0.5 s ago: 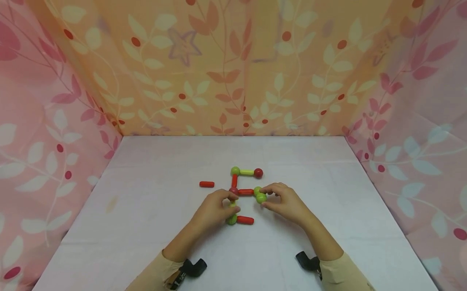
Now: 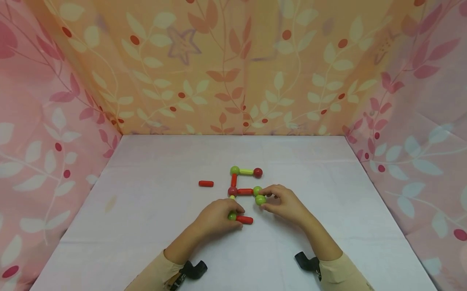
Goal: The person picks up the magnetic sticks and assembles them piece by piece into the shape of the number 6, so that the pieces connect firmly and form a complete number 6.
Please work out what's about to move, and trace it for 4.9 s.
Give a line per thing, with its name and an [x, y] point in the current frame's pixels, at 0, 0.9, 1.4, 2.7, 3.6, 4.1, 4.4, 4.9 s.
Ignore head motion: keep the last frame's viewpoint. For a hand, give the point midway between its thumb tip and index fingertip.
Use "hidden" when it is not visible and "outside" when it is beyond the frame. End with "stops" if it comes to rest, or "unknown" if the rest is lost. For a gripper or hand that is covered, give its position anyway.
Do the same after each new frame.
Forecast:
green magnetic ball: [260, 200] [260, 210] [259, 216] stops
red magnetic stick: [206, 184] [206, 184] [206, 184] [206, 184] [205, 185] [209, 175] [220, 170] [247, 182]
right hand: [259, 202] [259, 213] [258, 217] [219, 174] [205, 186] [211, 177] [221, 172] [249, 185]

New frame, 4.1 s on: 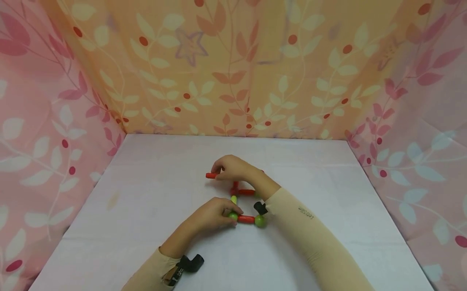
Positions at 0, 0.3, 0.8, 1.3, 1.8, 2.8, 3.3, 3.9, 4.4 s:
red magnetic stick: [212, 175] [223, 171] [250, 183] [268, 195] [270, 199] [262, 206] stops
right hand: [213, 177] [224, 173] [251, 186] [267, 198] [270, 203] [263, 210] stops

